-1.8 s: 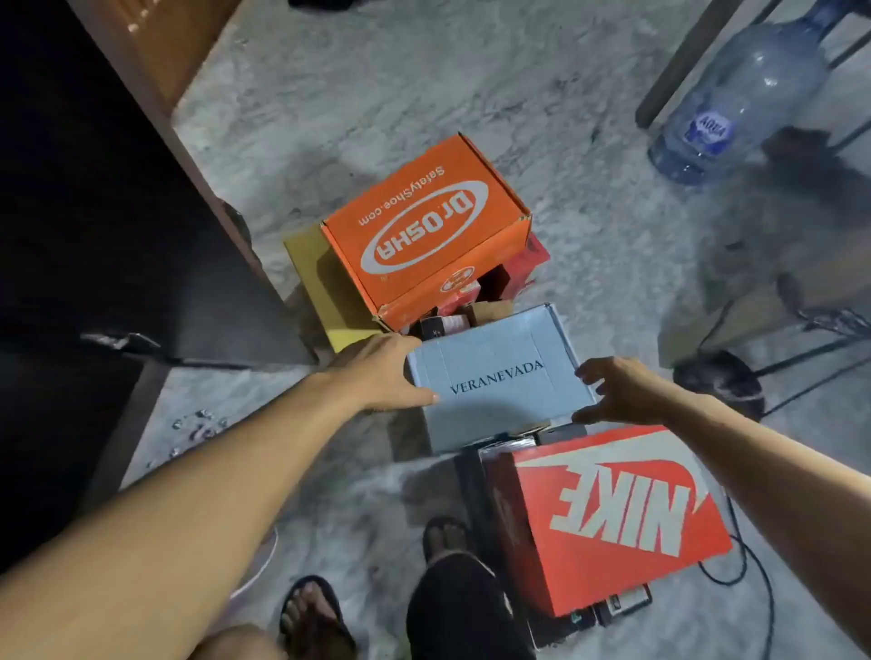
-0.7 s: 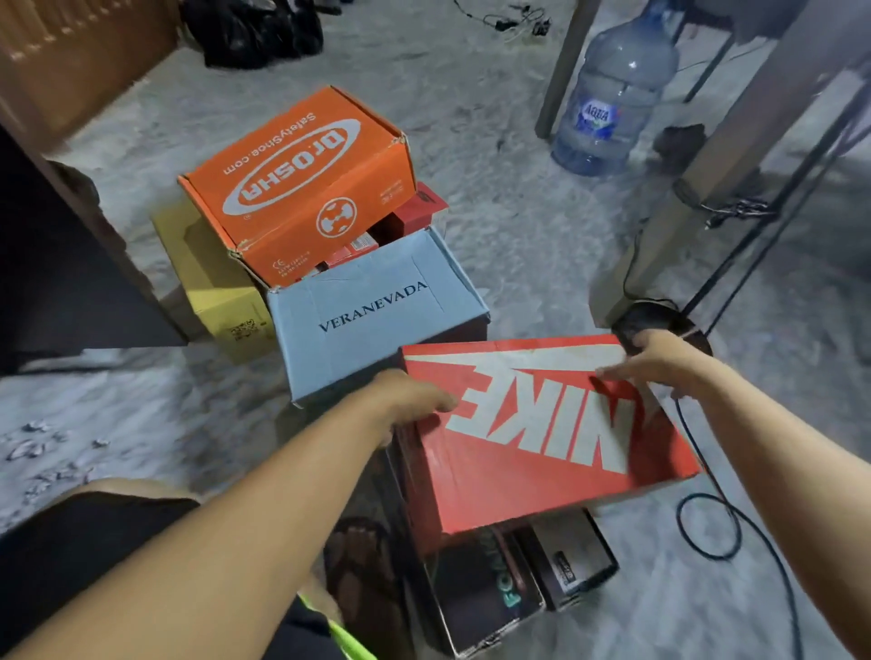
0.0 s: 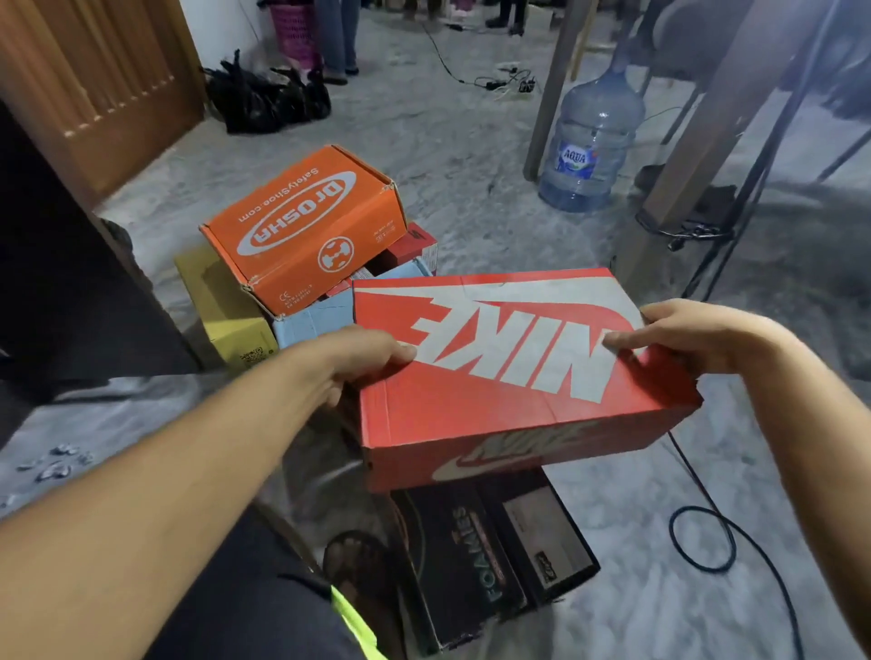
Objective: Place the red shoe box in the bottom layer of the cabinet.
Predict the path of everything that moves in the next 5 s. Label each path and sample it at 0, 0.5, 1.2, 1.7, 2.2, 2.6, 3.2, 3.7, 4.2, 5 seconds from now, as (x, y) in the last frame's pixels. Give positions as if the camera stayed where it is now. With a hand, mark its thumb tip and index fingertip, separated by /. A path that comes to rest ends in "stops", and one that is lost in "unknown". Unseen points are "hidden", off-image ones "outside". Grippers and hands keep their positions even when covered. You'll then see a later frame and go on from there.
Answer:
red Nike shoe box: (517, 370) (315, 238) outside outside outside outside outside outside outside outside
left hand: (419, 351)/(408, 359) (195, 243)/(189, 247) outside outside outside outside outside outside outside (106, 350)/(90, 322)
right hand: (599, 344)/(615, 350) (432, 210)/(452, 219) (61, 232)/(85, 218) outside outside outside outside outside outside (146, 326)/(144, 309)

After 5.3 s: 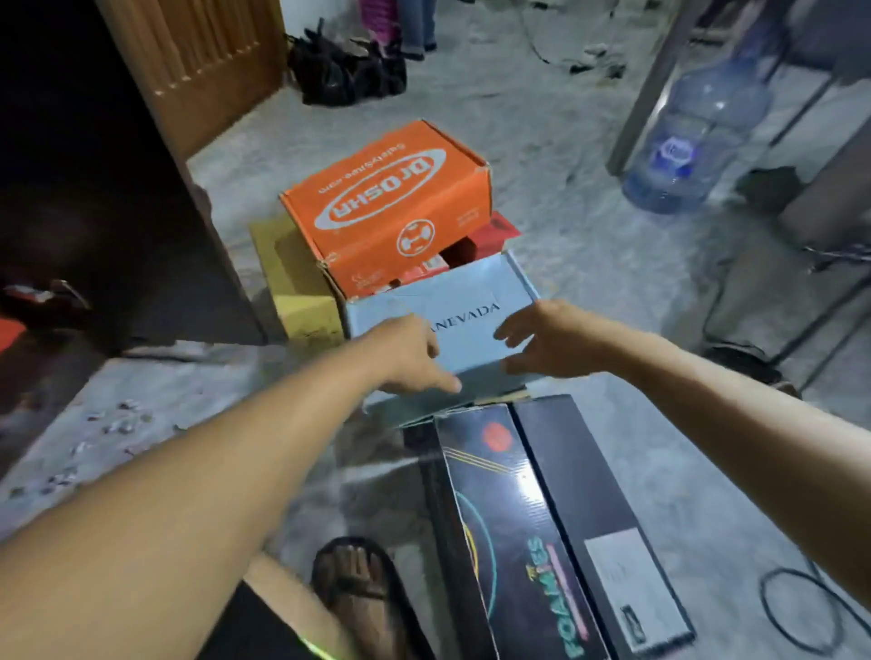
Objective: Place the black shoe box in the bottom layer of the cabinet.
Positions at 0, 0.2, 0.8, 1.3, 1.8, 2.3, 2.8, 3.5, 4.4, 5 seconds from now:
black Foamies shoe box: (501, 538) (501, 538) (526, 559) (508, 544) (522, 540) (599, 544) (595, 531) (646, 285) outside outside
left hand: (462, 384)/(435, 361) (512, 449)/(480, 440) (551, 497)/(547, 455) (467, 454)/(462, 429) (433, 430)/(445, 413) (489, 438)/(471, 426) (499, 426)/(475, 428) (452, 244)/(441, 227) outside outside
right hand: (503, 371)/(497, 343) (568, 442)/(572, 413) (583, 541)/(583, 481) (493, 565)/(528, 502) (514, 570)/(540, 475) (658, 500)/(607, 448) (714, 571)/(717, 540) (780, 332)/(848, 235) (48, 302)/(14, 178) outside

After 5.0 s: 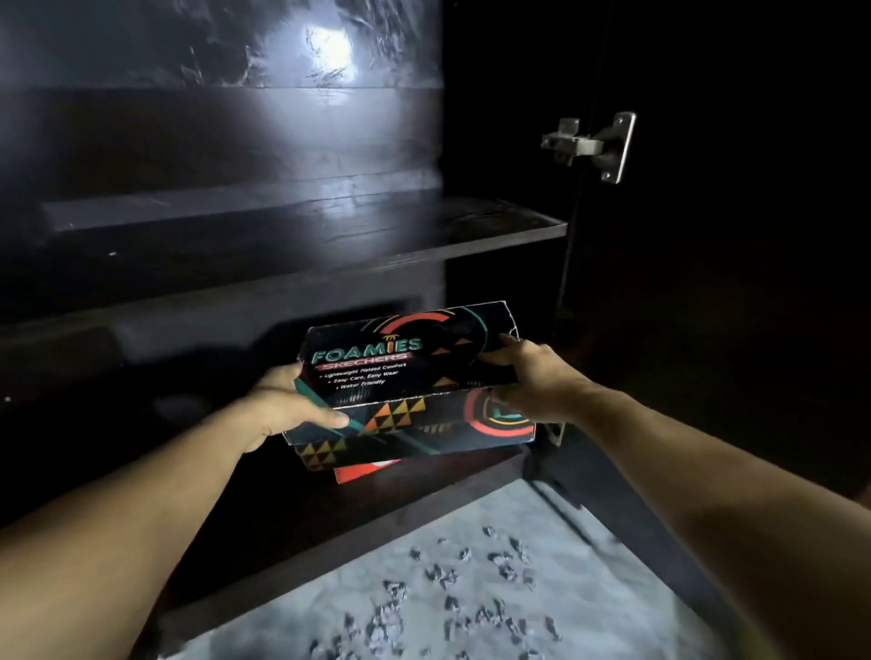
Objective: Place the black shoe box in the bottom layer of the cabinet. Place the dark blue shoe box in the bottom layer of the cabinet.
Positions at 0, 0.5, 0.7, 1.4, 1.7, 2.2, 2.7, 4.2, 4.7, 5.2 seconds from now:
black Foamies shoe box: (411, 381) (393, 350) (393, 349) (399, 363) stops
left hand: (349, 434)/(317, 374) (349, 384)/(323, 351) (353, 380)/(326, 346) (517, 451)/(488, 413) outside unknown
right hand: (493, 394)/(471, 360) (466, 344)/(448, 322) (463, 331)/(458, 318) (540, 396)/(535, 372) outside unknown

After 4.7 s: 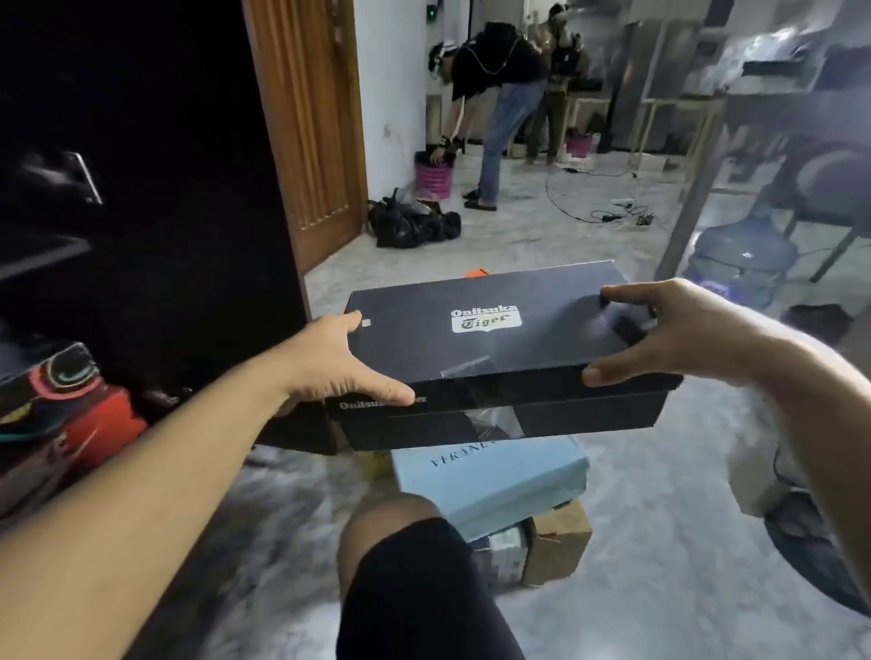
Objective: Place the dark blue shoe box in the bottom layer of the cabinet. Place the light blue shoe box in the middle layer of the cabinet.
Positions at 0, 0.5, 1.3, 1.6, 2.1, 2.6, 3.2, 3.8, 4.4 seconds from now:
dark blue Onitsuka Tiger shoe box: (497, 351) (191, 398) outside outside outside outside (75, 325) stops
light blue Veranevada shoe box: (490, 479) (490, 479) (490, 479) (490, 479) (490, 479) (490, 479) (490, 479) (476, 453) (477, 445)
left hand: (419, 400)/(374, 315) (102, 470)/(91, 384) outside outside outside outside (79, 427)/(43, 425) (427, 487)/(403, 470) (440, 510)/(413, 456)
right hand: (581, 384)/(593, 286) (309, 404)/(296, 343) (31, 348)/(29, 310) (8, 333)/(7, 309) (10, 321)/(22, 308) (27, 359)/(17, 301) (152, 382)/(164, 371) (530, 457)/(530, 398) (553, 463)/(538, 417)

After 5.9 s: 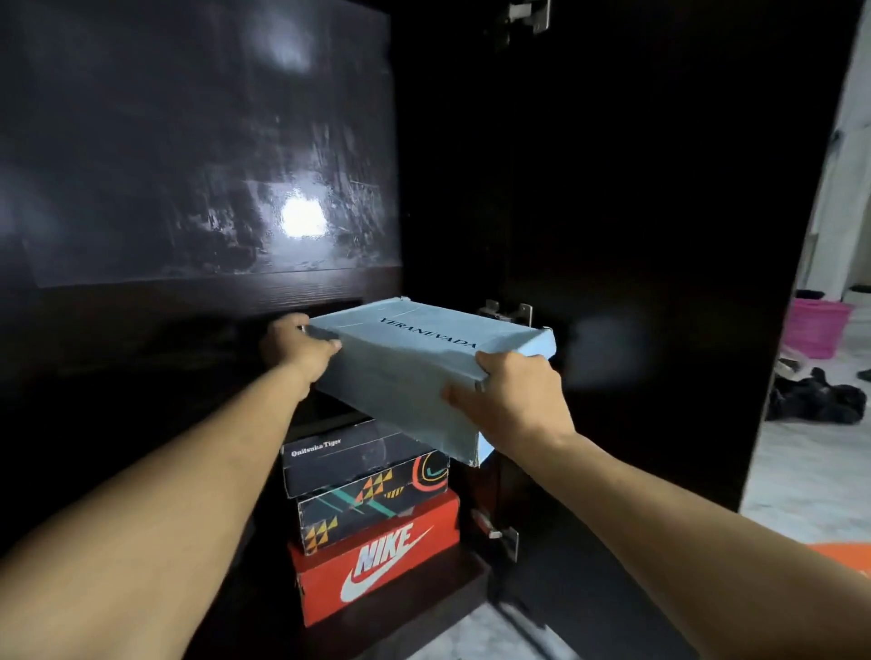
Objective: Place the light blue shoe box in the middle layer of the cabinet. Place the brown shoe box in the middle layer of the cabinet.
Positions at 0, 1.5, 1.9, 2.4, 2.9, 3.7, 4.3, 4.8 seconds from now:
light blue Veranevada shoe box: (422, 367) (408, 335) stops
left hand: (343, 347)/(316, 326) (477, 385)/(478, 364) outside outside outside unknown
right hand: (444, 385)/(476, 384) (517, 385)/(507, 359) outside outside unknown

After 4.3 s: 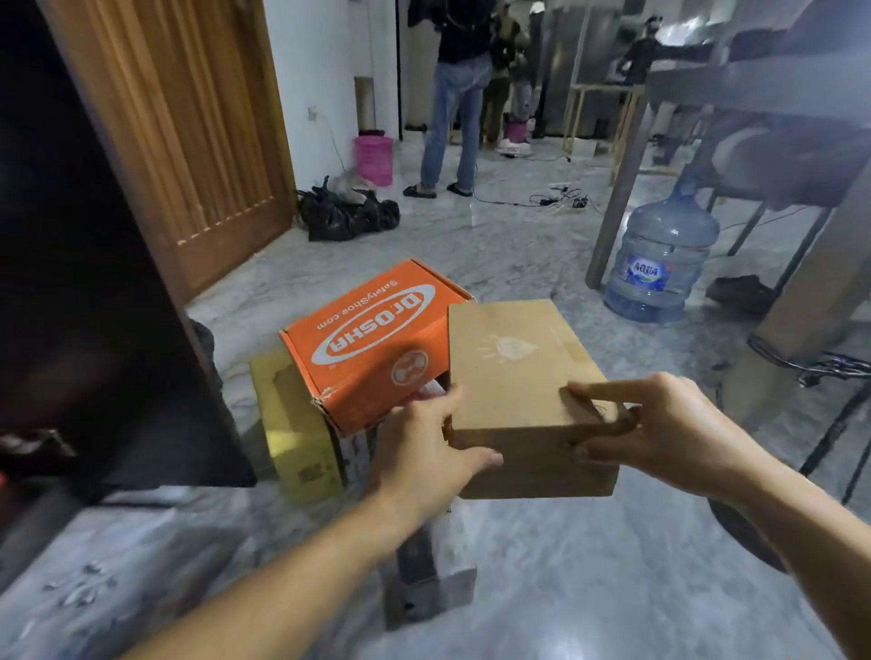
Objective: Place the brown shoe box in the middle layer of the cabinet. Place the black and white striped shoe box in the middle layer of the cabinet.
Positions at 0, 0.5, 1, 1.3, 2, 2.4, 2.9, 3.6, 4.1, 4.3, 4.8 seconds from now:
brown cardboard shoe box: (524, 388) (202, 318) outside hidden outside outside outside hidden hidden hidden hidden
black and white striped shoe box: (429, 565) (429, 565) (429, 565) (429, 565) (429, 565) (429, 565) (429, 565) (399, 494) (425, 483) (444, 481) (454, 476)

